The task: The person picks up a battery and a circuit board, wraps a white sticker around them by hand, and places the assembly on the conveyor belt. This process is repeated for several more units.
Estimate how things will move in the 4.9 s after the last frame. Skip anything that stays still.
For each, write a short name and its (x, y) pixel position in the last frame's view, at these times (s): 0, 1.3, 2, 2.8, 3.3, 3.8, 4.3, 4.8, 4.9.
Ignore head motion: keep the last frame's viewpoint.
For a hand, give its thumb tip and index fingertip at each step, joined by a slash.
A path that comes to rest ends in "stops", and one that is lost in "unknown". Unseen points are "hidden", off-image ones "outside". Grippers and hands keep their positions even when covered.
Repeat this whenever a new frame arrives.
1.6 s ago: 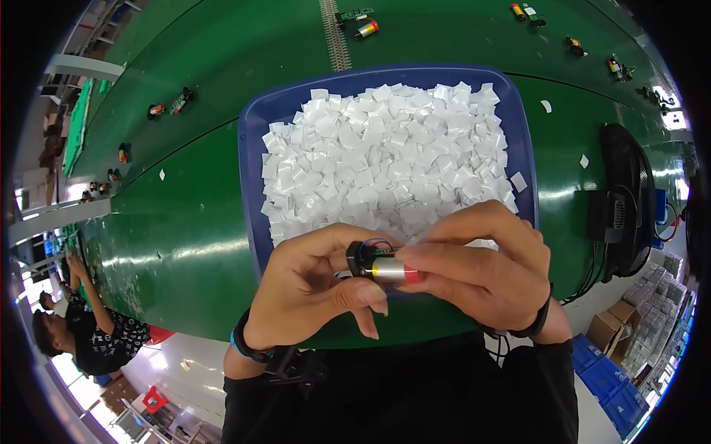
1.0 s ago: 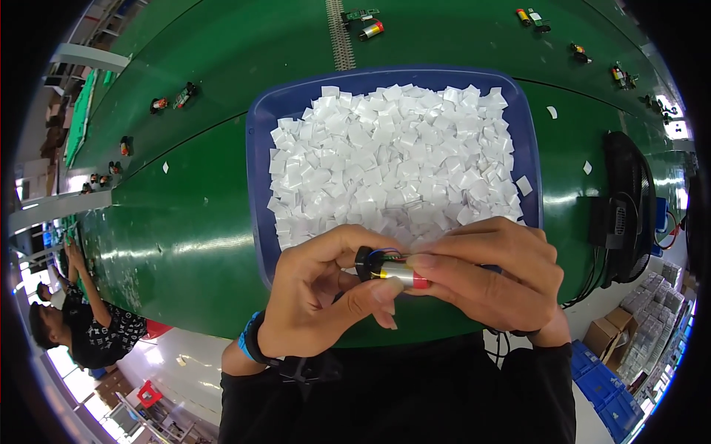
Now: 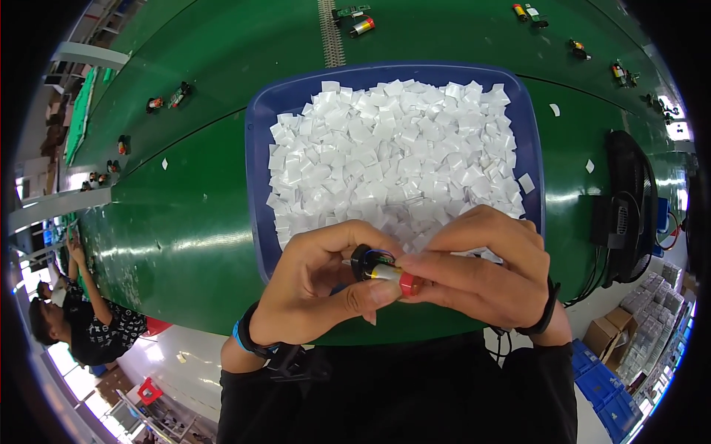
battery and circuit board assembly: (384, 270) hidden (237, 50) stops
battery and circuit board assembly: (355, 21) (339, 27) (380, 234) (389, 221) (400, 233) (377, 270) (383, 252) (377, 247) (383, 256)
left hand: (393, 294)/(400, 258) (326, 24)/(315, 8) (373, 256)/(360, 244) (391, 266)/(382, 227) (382, 258)/(382, 232) (361, 238)/(384, 237) (380, 272)/(392, 230) (377, 264)/(371, 208) (379, 269)/(374, 213)
right hand: (406, 296)/(408, 259) (417, 241)/(405, 223) (408, 262)/(411, 235) (417, 243)/(413, 222) (424, 240)/(418, 207) (407, 280)/(403, 273) (416, 273)/(407, 256) (411, 284)/(435, 239) (402, 294)/(423, 250)

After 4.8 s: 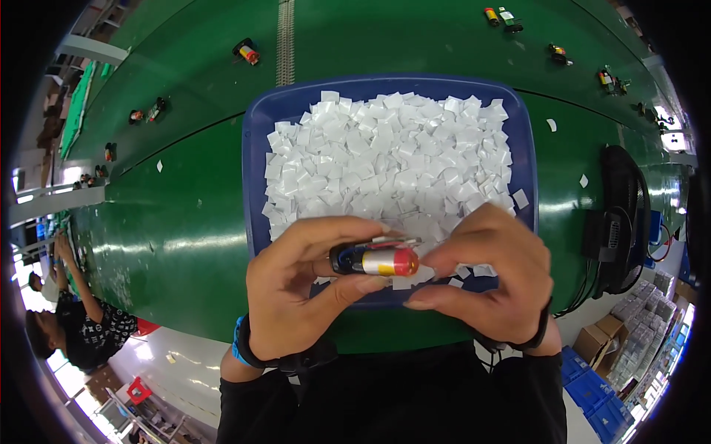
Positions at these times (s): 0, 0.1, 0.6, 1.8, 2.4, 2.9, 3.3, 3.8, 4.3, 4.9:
battery and circuit board assembly: (375, 259) (381, 268) (394, 278) (280, 37) stops
battery and circuit board assembly: hidden hidden hidden outside (425, 191) (387, 224) (392, 238) (382, 229) (400, 233) (407, 253)
left hand: (377, 278)/(372, 224) (378, 283)/(375, 228) (387, 286)/(390, 248) outside (383, 196)/(362, 131) (376, 245)/(373, 218) (389, 266)/(377, 244) (388, 251)/(373, 233) (381, 259)/(374, 238) (389, 265)/(385, 249)
right hand: (410, 297)/(435, 256) (401, 307)/(422, 266) (397, 306)/(418, 278) (405, 260)/(419, 254) (424, 240)/(406, 223) (423, 246)/(420, 228) (425, 265)/(430, 253) (416, 263)/(423, 248) (446, 227)/(448, 206) (414, 270)/(416, 238)

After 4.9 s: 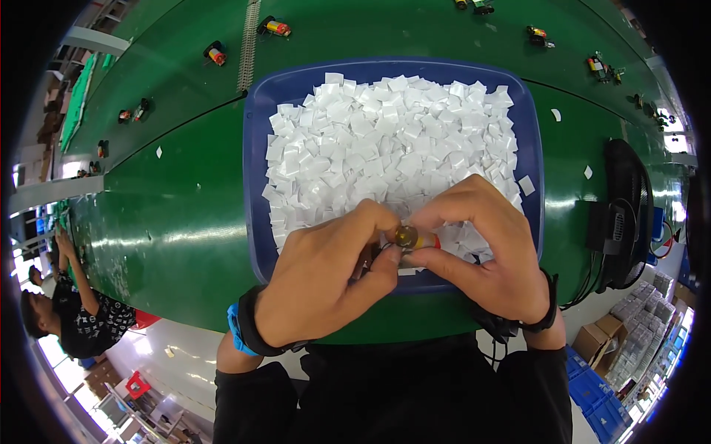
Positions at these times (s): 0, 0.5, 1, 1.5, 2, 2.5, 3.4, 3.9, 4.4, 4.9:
battery and circuit board assembly: (409, 241) (380, 268) (383, 239) (385, 234) (412, 240) (416, 252) (401, 271) (384, 253) (405, 281) (399, 279)
left hand: (390, 254)/(386, 237) (367, 235)/(378, 245) (374, 245)/(399, 219) (394, 256)/(406, 205) (391, 258)/(406, 205) (391, 258)/(406, 211) (387, 281)/(408, 250) (397, 274)/(404, 242) (407, 297)/(409, 270) (399, 297)/(407, 271)
right hand: (416, 259)/(420, 224) (410, 272)/(409, 258) (421, 259)/(418, 245) (422, 253)/(422, 240) (419, 267)/(431, 236) (418, 271)/(426, 250) (406, 288)/(415, 252) (412, 274)/(402, 252) (414, 293)/(396, 261) (412, 293)/(395, 267)

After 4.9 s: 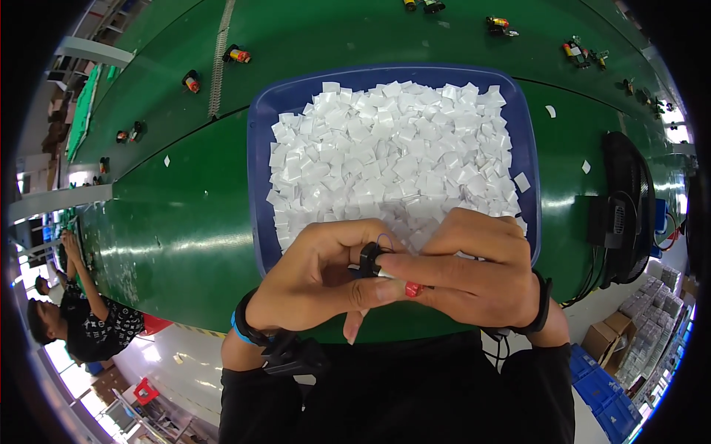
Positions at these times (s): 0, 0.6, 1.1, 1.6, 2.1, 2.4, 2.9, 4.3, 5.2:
battery and circuit board assembly: (389, 270) (306, 40) (294, 37) (267, 29) stops
battery and circuit board assembly: (422, 4) (422, 4) (422, 51) (408, 196) (401, 216) (394, 197) (400, 218) (387, 245) (379, 253)
left hand: (395, 291)/(403, 266) (329, 47)/(314, 50) (421, 6)/outside (355, 211)/(374, 207) (343, 247)/(349, 233) (381, 241)/(385, 209) (381, 246)/(383, 218) (368, 244)/(389, 229) (377, 269)/(372, 219)
right hand: (410, 288)/(389, 261) (405, 261)/(396, 214) (400, 248)/(394, 226) (426, 216)/(438, 149) (434, 232)/(434, 223) (429, 228)/(430, 217) (443, 200)/(436, 160) (418, 256)/(412, 249) (413, 284)/(425, 251)

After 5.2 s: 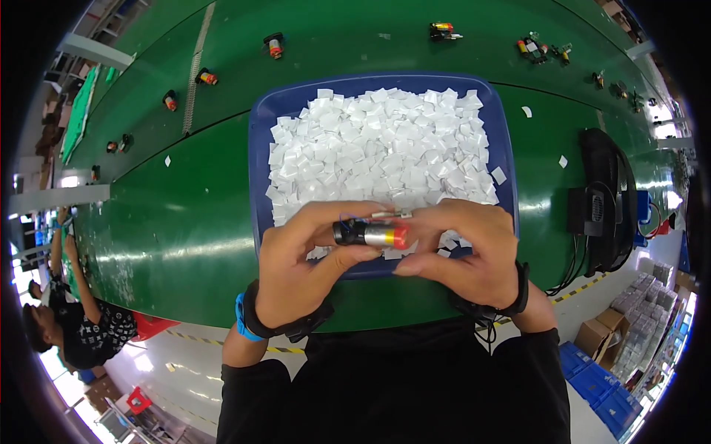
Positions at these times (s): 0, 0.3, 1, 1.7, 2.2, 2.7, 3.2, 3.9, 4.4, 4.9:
battery and circuit board assembly: (372, 231) (382, 229) (388, 228) (370, 245) (376, 252) (382, 260) (411, 204) (327, 75) (299, 38) (299, 38)
battery and circuit board assembly: (444, 31) (444, 31) (444, 31) (444, 31) (444, 31) (444, 31) (444, 31) (427, 26) (408, 222) (395, 204)
left hand: (370, 248)/(365, 204) (375, 247)/(372, 203) (377, 253)/(368, 209) (372, 262)/(376, 241) (380, 261)/(380, 246) (387, 277)/(382, 265) (396, 202)/(387, 201) (404, 39)/(394, 30) (375, 204)/(364, 190) (363, 210)/(360, 199)
right hand: (403, 261)/(412, 230) (395, 257)/(403, 232) (398, 245)/(398, 230) (387, 267)/(389, 228) (397, 263)/(391, 242) (396, 271)/(381, 245) (400, 261)/(399, 201) (386, 243)/(378, 207) (395, 223)/(395, 200) (411, 216)/(409, 213)

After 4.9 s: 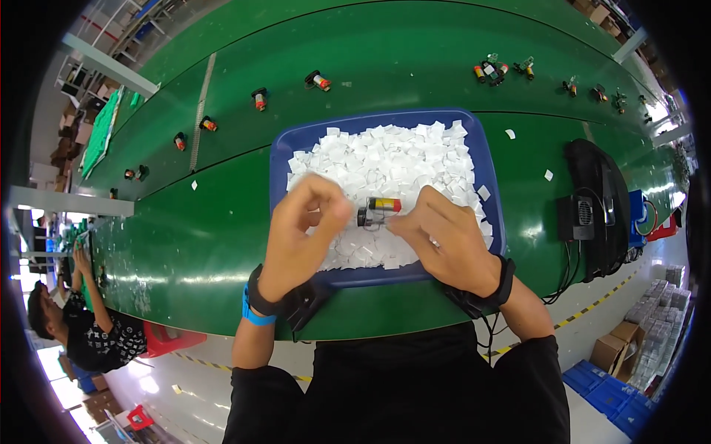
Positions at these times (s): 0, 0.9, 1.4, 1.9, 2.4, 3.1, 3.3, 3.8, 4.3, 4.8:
battery and circuit board assembly: (379, 211) (371, 210) (385, 226) (389, 216) (389, 233) (367, 243) (381, 235) (364, 251) (371, 232) (375, 231)
left hand: (359, 224)/(357, 216) (376, 243)/(366, 221) (378, 241)/(371, 227) (381, 235)/(377, 226) (380, 254)/(376, 250) (354, 212)/(370, 229) (356, 222)/(369, 226) (365, 227)/(381, 235) (367, 250)/(381, 227) (368, 236)/(378, 207)
right hand: (401, 230)/(399, 227) (415, 199)/(414, 176) (397, 241)/(397, 211) (400, 230)/(401, 202) (396, 252)/(393, 223) (394, 260)/(388, 248) (397, 254)/(395, 237) (397, 263)/(388, 258) (404, 243)/(395, 238) (403, 251)/(393, 249)

